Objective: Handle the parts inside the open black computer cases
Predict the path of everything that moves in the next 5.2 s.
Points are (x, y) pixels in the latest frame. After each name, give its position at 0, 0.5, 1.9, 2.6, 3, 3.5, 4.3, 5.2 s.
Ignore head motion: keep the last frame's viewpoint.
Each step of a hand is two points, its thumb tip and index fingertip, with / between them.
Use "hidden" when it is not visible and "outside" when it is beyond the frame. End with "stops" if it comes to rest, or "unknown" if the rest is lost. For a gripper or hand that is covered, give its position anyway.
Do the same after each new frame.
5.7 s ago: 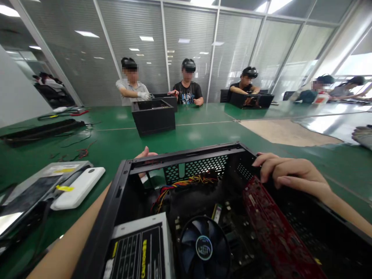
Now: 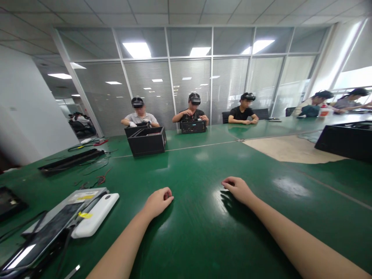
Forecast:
left hand: (172, 198)/(171, 198) (173, 197)/(171, 198) (173, 198)/(172, 195) (173, 198)/(172, 195) (173, 198)/(172, 195) (173, 198)/(173, 194) (173, 198)/(173, 194) (173, 198)/(174, 190)

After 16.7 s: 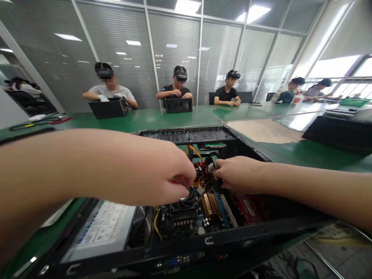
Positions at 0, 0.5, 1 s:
open black computer case with black fan and orange cables: (186, 203) (191, 196) (190, 201)
right hand: (226, 186)/(222, 181) (210, 183)/(204, 184) (231, 194)/(228, 191)

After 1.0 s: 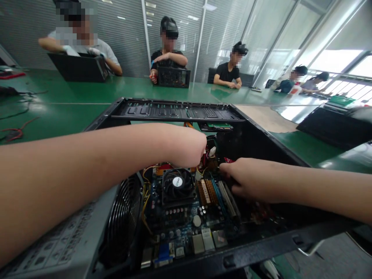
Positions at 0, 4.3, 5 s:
open black computer case with black fan and orange cables: (186, 190) (125, 103) (105, 78)
open black computer case with teal fan: (335, 128) (335, 128) (257, 119)
left hand: (196, 162)/(193, 163) (130, 209)/(123, 213) (132, 153)/(130, 153)
right hand: (235, 184)/(229, 180) (146, 132)/(153, 128) (220, 108)/(233, 108)

